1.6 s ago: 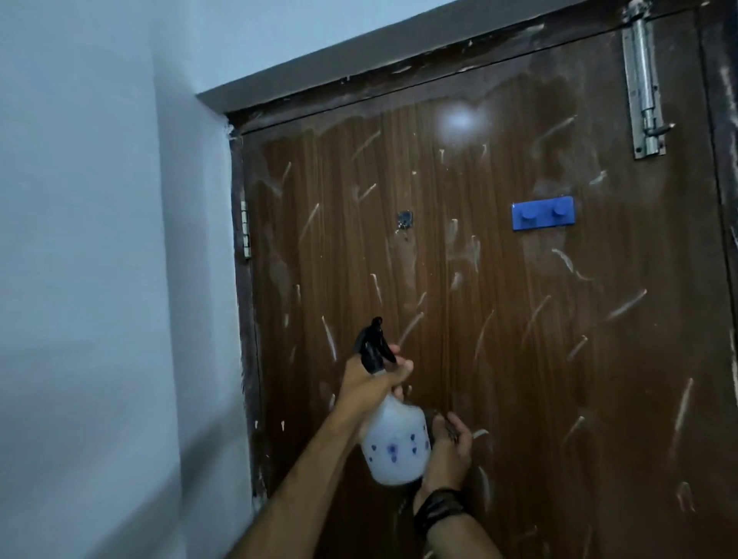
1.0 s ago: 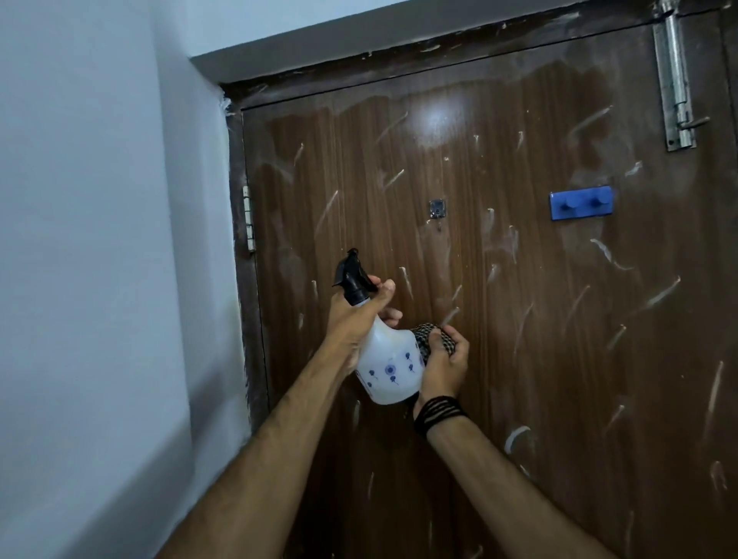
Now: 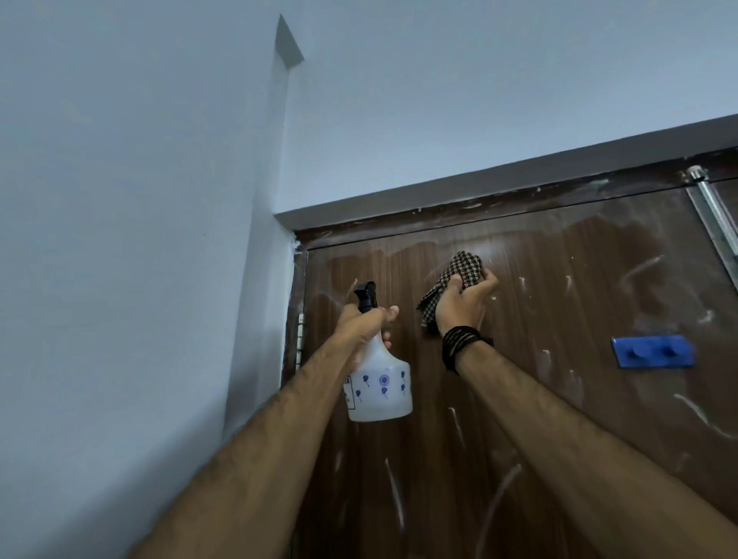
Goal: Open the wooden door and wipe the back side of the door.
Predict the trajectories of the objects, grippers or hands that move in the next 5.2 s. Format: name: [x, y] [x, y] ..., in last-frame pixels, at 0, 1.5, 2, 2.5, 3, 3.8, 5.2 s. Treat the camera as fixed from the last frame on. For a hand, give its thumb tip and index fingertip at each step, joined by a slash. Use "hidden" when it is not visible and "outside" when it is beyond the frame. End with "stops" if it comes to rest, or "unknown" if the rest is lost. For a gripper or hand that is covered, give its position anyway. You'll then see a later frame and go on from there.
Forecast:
white spray bottle with black nozzle: [376, 369] [311, 363] [296, 363] [304, 362] [341, 365] [369, 353] [406, 379]
checkered cloth: [452, 284] [360, 259] [337, 252] [386, 252] [410, 279] [443, 248] [490, 271]
left hand: [395, 310]/[390, 315] [331, 324]/[330, 319] [313, 329]/[311, 318] [326, 319]/[326, 315] [367, 321]/[364, 320] [389, 315]/[387, 307] [426, 340]/[423, 330]
right hand: [460, 279]/[482, 272] [335, 261]/[335, 242] [305, 265]/[311, 238] [354, 260]/[364, 237] [379, 291]/[382, 266] [409, 250]/[419, 227] [455, 270]/[469, 246]

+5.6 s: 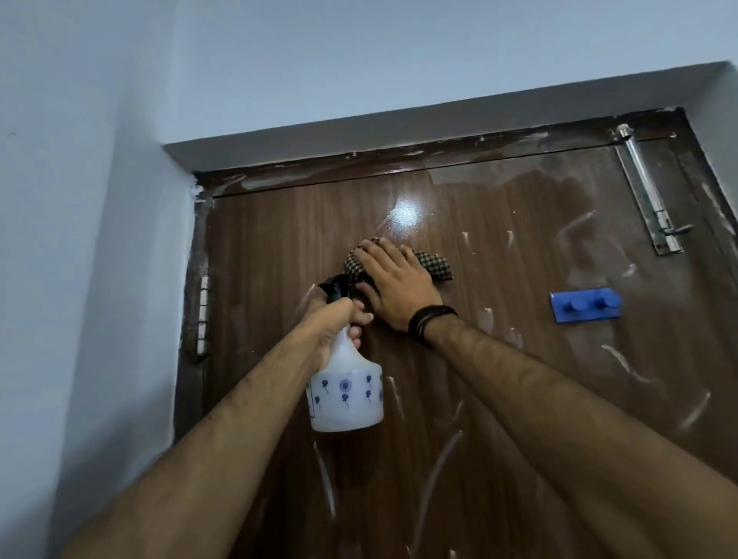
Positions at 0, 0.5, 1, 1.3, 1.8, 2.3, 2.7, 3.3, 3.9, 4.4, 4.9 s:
white spray bottle with black nozzle: [345, 371] [457, 354] [449, 341] [440, 335] [422, 307] [407, 276] [420, 281] [521, 333] [540, 314] [535, 325] [525, 324]
checkered cloth: [394, 264] [529, 251] [519, 229] [503, 238] [455, 211] [468, 182] [479, 173] [578, 218] [601, 237] [590, 228] [595, 253]
left hand: [368, 322]/[362, 307] [481, 302]/[474, 292] [470, 296]/[469, 284] [464, 292]/[461, 279] [442, 262]/[439, 248] [434, 233]/[431, 219] [447, 236]/[442, 224] [551, 283]/[540, 272] [566, 267]/[563, 256] [558, 279]/[555, 267] [550, 282]/[549, 269]
right hand: [364, 282]/[361, 250] [492, 259]/[494, 227] [482, 240]/[486, 208] [467, 251]/[467, 218] [421, 226]/[417, 194] [432, 184]/[439, 155] [443, 174]/[446, 146] [544, 220]/[546, 189] [566, 245]/[564, 211] [560, 248]/[547, 214] [568, 276]/[543, 246]

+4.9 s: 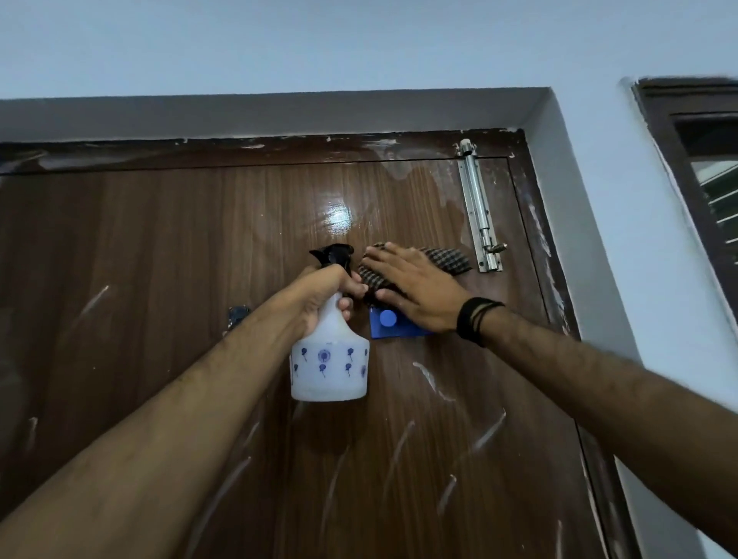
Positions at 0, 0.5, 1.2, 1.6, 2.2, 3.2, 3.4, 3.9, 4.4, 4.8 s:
white spray bottle with black nozzle: [330, 339] [327, 345] [370, 273] [330, 248] [352, 248] [416, 512] [425, 536] [371, 539] outside outside
checkered cloth: [412, 266] [457, 271] [458, 221] [399, 170] [436, 164] [496, 339] [490, 375] [416, 393] [380, 435] [339, 336]
left hand: [361, 295]/[360, 281] [356, 300]/[355, 285] [402, 235]/[402, 225] [364, 211]/[366, 204] [386, 212]/[389, 202] [443, 417]/[432, 405] [445, 436]/[438, 430] [393, 438]/[390, 428] [320, 468]/[315, 455] [288, 458]/[280, 446]
right hand: [380, 289]/[369, 256] [427, 280]/[424, 245] [431, 213]/[444, 185] [363, 166]/[375, 138] [404, 156]/[412, 139] [465, 334]/[469, 297] [456, 374]/[460, 334] [382, 403]/[389, 365] [354, 445]/[350, 424] [315, 333]/[308, 302]

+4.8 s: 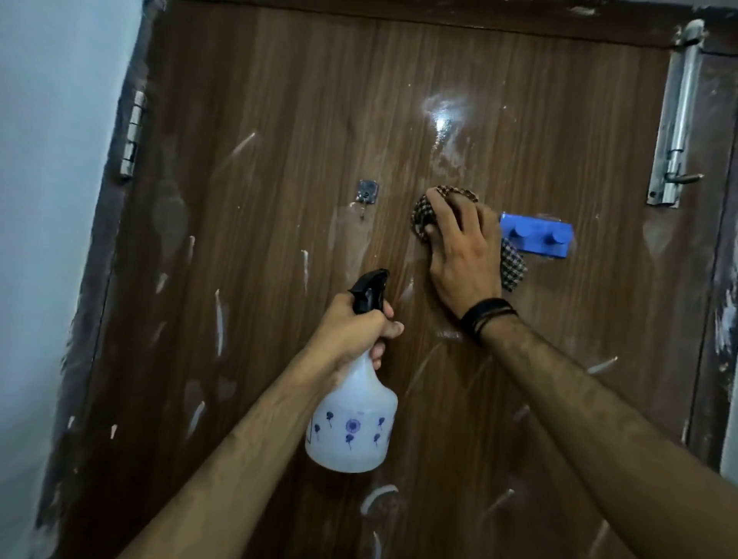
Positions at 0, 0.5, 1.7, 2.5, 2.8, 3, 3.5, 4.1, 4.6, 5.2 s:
white spray bottle with black nozzle: [355, 398] [336, 397] [277, 368] [230, 358] [219, 398] [231, 397] [191, 410] [166, 364] [174, 289] [170, 257]
checkered cloth: [464, 234] [439, 241] [387, 294] [363, 238] [350, 264] [330, 250] [288, 319] [261, 277] [285, 155] [282, 122]
left hand: [397, 328]/[393, 315] [376, 328]/[371, 316] [332, 305]/[333, 293] [284, 293]/[284, 281] [278, 331]/[270, 320] [285, 333]/[278, 323] [242, 337]/[241, 324] [211, 291]/[210, 277] [212, 227]/[210, 214] [197, 201]/[193, 192]
right hand: [439, 225]/[441, 191] [406, 236]/[408, 204] [343, 296]/[343, 257] [331, 221]/[341, 191] [326, 265]/[327, 219] [323, 256]/[318, 212] [291, 340]/[256, 293] [270, 289]/[239, 247] [279, 163]/[292, 118] [278, 133]/[291, 91]

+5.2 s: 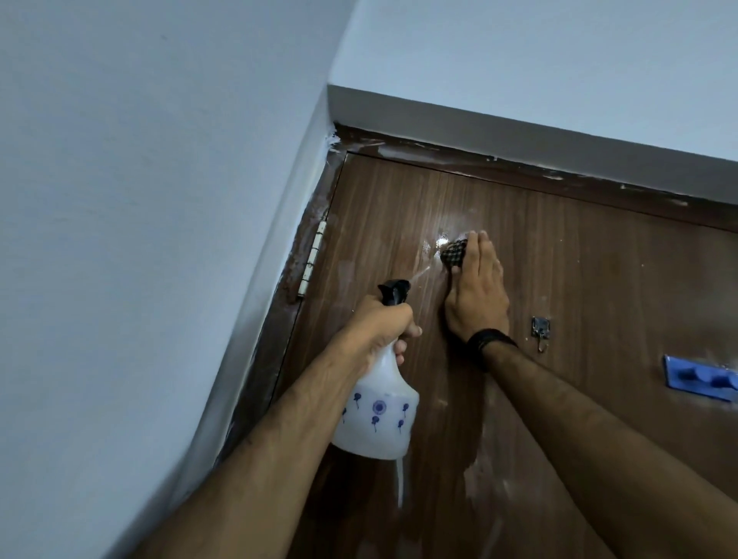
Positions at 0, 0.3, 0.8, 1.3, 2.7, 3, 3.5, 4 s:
white spray bottle with black nozzle: [379, 390] [372, 410] [331, 457] [327, 462] [296, 512] outside outside outside
checkered cloth: [461, 260] [424, 303] [410, 276] [396, 280] [356, 283] [356, 291] [362, 324] [338, 422]
left hand: [412, 332]/[415, 324] [403, 350]/[405, 338] [362, 378]/[361, 367] [352, 375]/[359, 369] [333, 420]/[332, 409] [324, 468]/[325, 455] [333, 480]/[332, 466] [318, 514]/[316, 494]
right hand: [459, 269]/[474, 237] [424, 312]/[427, 272] [411, 280]/[412, 246] [398, 292]/[398, 254] [357, 287]/[349, 253] [358, 293]/[352, 259] [363, 330]/[356, 295] [351, 426]/[318, 390]

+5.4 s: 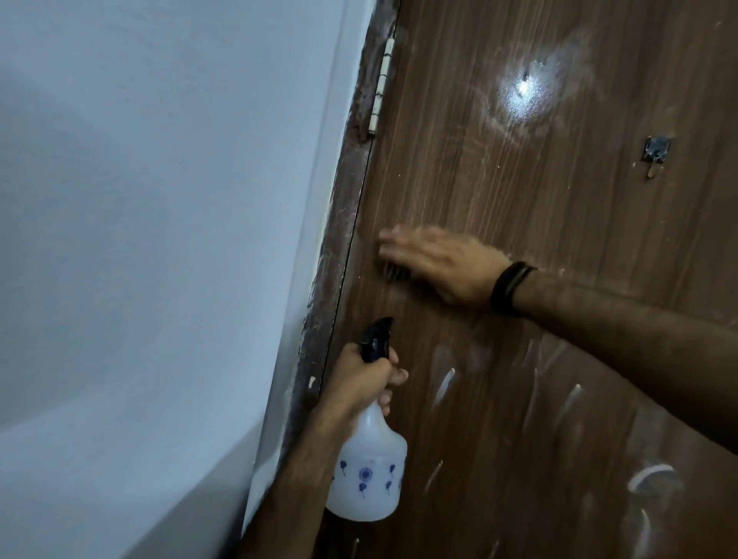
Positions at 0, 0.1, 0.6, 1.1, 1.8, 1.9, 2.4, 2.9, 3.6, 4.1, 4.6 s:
white spray bottle with black nozzle: [367, 447] [370, 447] [412, 469] [444, 495] outside outside outside outside outside outside outside
checkered cloth: [409, 269] [425, 219] [492, 239] [508, 259] [486, 333] [483, 341] [476, 305] [449, 309] [393, 341] [376, 328] [412, 375]
left hand: [401, 374]/[400, 360] [404, 373]/[403, 360] [458, 394]/[459, 380] [473, 418]/[468, 401] [473, 470]/[464, 452] [474, 472]/[469, 455] [460, 480]/[455, 462] [421, 492]/[415, 474] [379, 486]/[372, 467] [363, 502]/[357, 482] [390, 510]/[385, 488]
right hand: [424, 272]/[387, 242] [432, 222]/[411, 188] [499, 241]/[491, 204] [512, 263]/[499, 225] [493, 338]/[458, 305] [491, 352]/[455, 317] [479, 314]/[457, 273] [466, 315]/[435, 281] [408, 343]/[368, 313] [386, 331]/[351, 300] [421, 373]/[384, 348]

